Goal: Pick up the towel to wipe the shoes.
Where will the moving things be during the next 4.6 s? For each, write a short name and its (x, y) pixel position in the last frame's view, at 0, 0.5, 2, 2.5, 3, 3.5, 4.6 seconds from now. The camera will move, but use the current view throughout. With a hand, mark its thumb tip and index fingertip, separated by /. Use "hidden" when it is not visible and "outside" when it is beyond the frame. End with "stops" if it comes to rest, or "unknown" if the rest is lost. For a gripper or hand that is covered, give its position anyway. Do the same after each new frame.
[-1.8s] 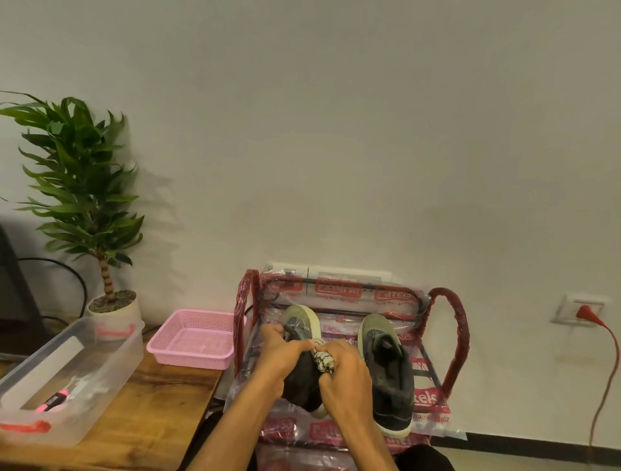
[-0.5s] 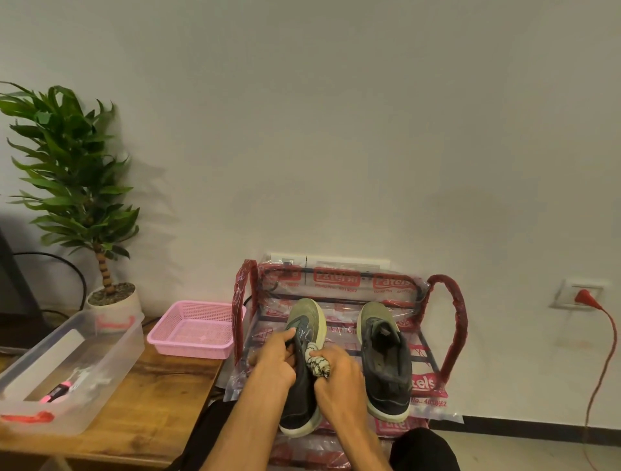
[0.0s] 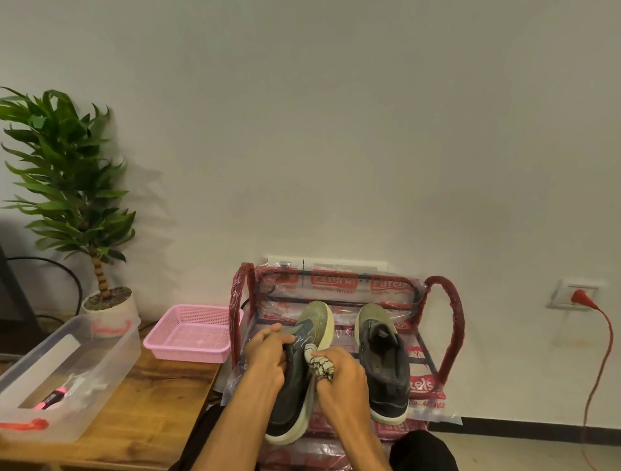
grey-green sneaker with white sole: (299, 372) (298, 380) (310, 352) (303, 333) (304, 292) (291, 315) (297, 303)
white towel with dark checks: (320, 364) (320, 358) (321, 311) (318, 325) (311, 313) (308, 317) (341, 304)
left hand: (295, 343)/(287, 326) (298, 370)/(298, 324) (307, 333)/(309, 311) (301, 313)/(297, 290) (299, 297)/(294, 280) (290, 302)/(284, 287) (279, 288)/(272, 271)
right hand: (327, 377)/(309, 357) (326, 375)/(308, 351) (326, 329)/(316, 303) (322, 347)/(307, 321) (309, 329)/(301, 317) (305, 335)/(298, 328) (346, 323)/(332, 303)

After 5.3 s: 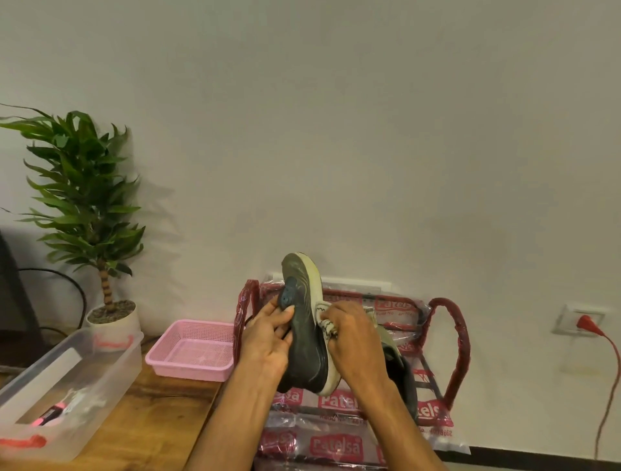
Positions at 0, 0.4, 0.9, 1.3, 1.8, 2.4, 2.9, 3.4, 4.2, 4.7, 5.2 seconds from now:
grey-green sneaker with white sole: (305, 324) (295, 319) (291, 317) (311, 324) (313, 349) (317, 334) (312, 305) (313, 304) (306, 294) (311, 323) (317, 332)
white towel with dark checks: (328, 320) (331, 357) (326, 349) (332, 317) (320, 323) (329, 308) (318, 331) (315, 330) (315, 322) (329, 293) (338, 316)
left hand: (295, 313)/(290, 295) (285, 309)/(278, 291) (281, 307)/(273, 292) (302, 311)/(298, 293) (314, 334)/(317, 312) (315, 316)/(317, 296) (304, 310)/(306, 291) (303, 308)/(303, 290) (297, 298)/(296, 278) (303, 316)/(304, 292) (313, 336)/(314, 308)
right hand: (332, 333)/(320, 320) (338, 365)/(325, 364) (323, 376)/(315, 368) (340, 334)/(328, 313) (323, 329)/(315, 312) (338, 325)/(321, 296) (323, 356)/(309, 335) (309, 352)/(300, 340) (314, 340)/(308, 334) (338, 310)/(325, 285) (338, 340)/(330, 296)

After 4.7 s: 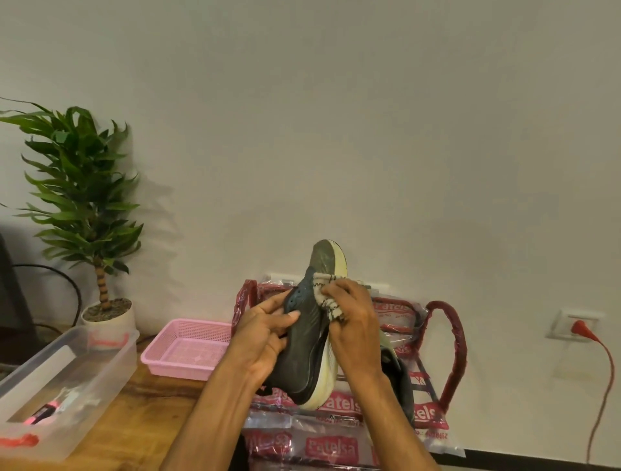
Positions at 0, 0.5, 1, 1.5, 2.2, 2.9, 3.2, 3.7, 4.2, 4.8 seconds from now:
grey-green sneaker with white sole: (310, 325) (315, 335) (308, 363) (289, 400) (288, 408) (290, 408) (304, 397) (321, 369) (326, 363) (304, 314)
white towel with dark checks: (328, 295) (336, 319) (330, 343) (318, 379) (327, 390) (326, 385) (352, 375) (391, 329) (332, 315) (318, 322)
left hand: (302, 318)/(302, 295) (311, 339)/(312, 311) (313, 319)/(306, 308) (301, 366)/(307, 365) (297, 330)/(299, 321) (292, 370)/(276, 368) (304, 355)/(295, 353) (309, 342)/(302, 332) (318, 334)/(311, 320) (299, 332)/(296, 323)
right hand: (336, 313)/(324, 288) (336, 343)/(328, 299) (326, 355)/(319, 321) (321, 395)/(303, 362) (328, 405)/(311, 389) (326, 401)/(315, 375) (347, 392)/(336, 383) (385, 337)/(386, 312) (344, 333)/(324, 304) (310, 351)/(307, 325)

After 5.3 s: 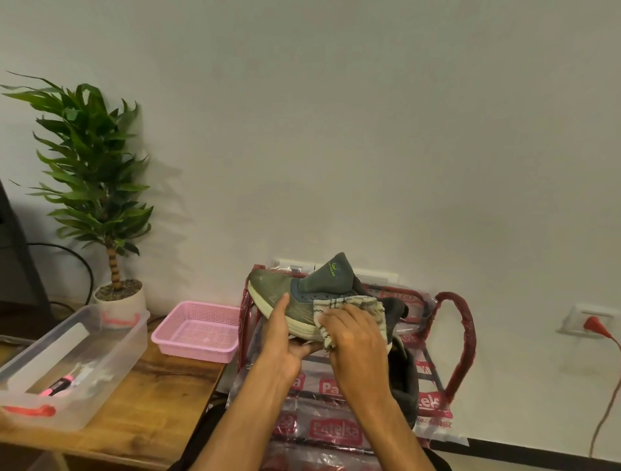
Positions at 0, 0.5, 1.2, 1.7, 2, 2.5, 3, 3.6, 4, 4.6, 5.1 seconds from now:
grey-green sneaker with white sole: (315, 299) (318, 295) (315, 289) (315, 280) (327, 286) (323, 293) (317, 284) (322, 285) (323, 284) (320, 284) (319, 287)
white towel with dark checks: (344, 310) (351, 307) (350, 299) (340, 300) (326, 307) (345, 313) (337, 317) (346, 313) (345, 313) (342, 323) (348, 322)
left hand: (296, 294)/(307, 301) (302, 301)/(309, 300) (305, 303)/(308, 296) (312, 309)/(321, 293) (285, 287)/(323, 290) (299, 317)/(315, 300) (307, 328)/(314, 293) (312, 334)/(327, 307) (314, 332)/(325, 308) (314, 331)/(329, 313) (315, 332)/(328, 312)
right hand: (333, 342)/(321, 321) (338, 334)/(327, 313) (338, 323)/(329, 304) (342, 328)/(322, 293) (336, 337)/(307, 307) (354, 332)/(331, 303) (349, 334)/(325, 308) (354, 324)/(337, 305) (355, 327)/(337, 307) (353, 337)/(333, 317) (359, 337)/(342, 321)

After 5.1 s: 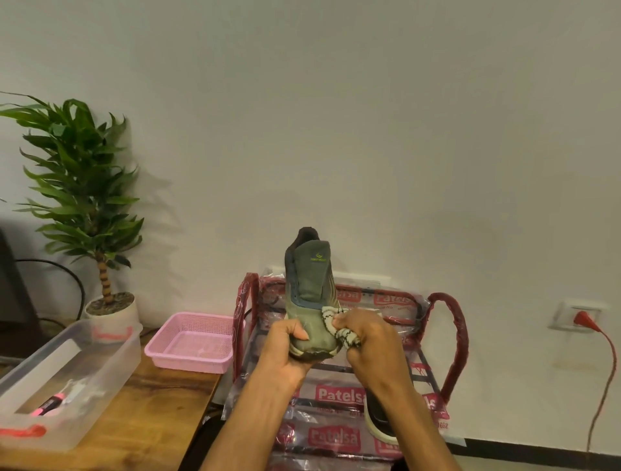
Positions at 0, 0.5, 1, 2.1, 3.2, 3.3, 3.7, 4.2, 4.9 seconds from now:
grey-green sneaker with white sole: (310, 293) (314, 284) (316, 277) (291, 254) (298, 264) (302, 261) (290, 257) (279, 274) (280, 262)
white towel with dark checks: (340, 327) (351, 318) (360, 322) (330, 285) (322, 280) (322, 289) (320, 282) (352, 312) (327, 308)
left hand: (307, 339)/(320, 318) (325, 319)/(324, 298) (316, 305)/(323, 289) (331, 328)/(290, 267) (336, 346)/(297, 284) (335, 342)/(296, 279) (331, 328)/(295, 273) (305, 315)/(303, 283) (305, 313)/(313, 288)
right hand: (352, 341)/(334, 326) (357, 336)/(338, 301) (364, 340)/(346, 306) (330, 307)/(324, 277) (332, 307)/(316, 271) (322, 313)/(317, 281) (321, 295)/(312, 268) (353, 324)/(333, 297) (339, 326)/(314, 293)

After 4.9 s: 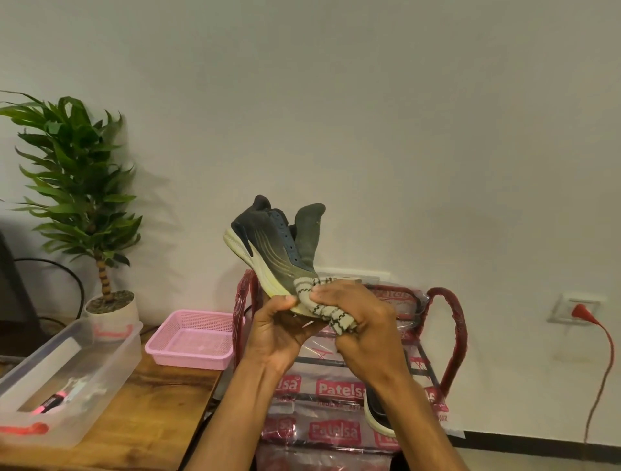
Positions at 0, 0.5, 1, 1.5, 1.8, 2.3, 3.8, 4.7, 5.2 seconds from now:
grey-green sneaker with white sole: (278, 258) (284, 258) (278, 272) (278, 278) (274, 277) (279, 279) (283, 286) (284, 282) (292, 284)
white towel with dark checks: (326, 304) (328, 312) (315, 316) (334, 316) (342, 314) (342, 308) (328, 313) (345, 319) (330, 314)
left hand: (304, 309)/(312, 284) (302, 312)/(313, 281) (286, 314)/(306, 284) (304, 321)/(296, 289) (310, 312)/(285, 282) (307, 313)/(307, 291) (260, 319)/(301, 301) (296, 317)/(306, 293) (317, 326)/(303, 298)
right hand: (338, 321)/(313, 290) (345, 331)/(321, 302) (330, 336)/(303, 312) (343, 336)/(324, 298) (350, 334)/(332, 295) (348, 327)/(326, 296) (337, 327)/(315, 300) (351, 342)/(329, 310) (340, 331)/(318, 300)

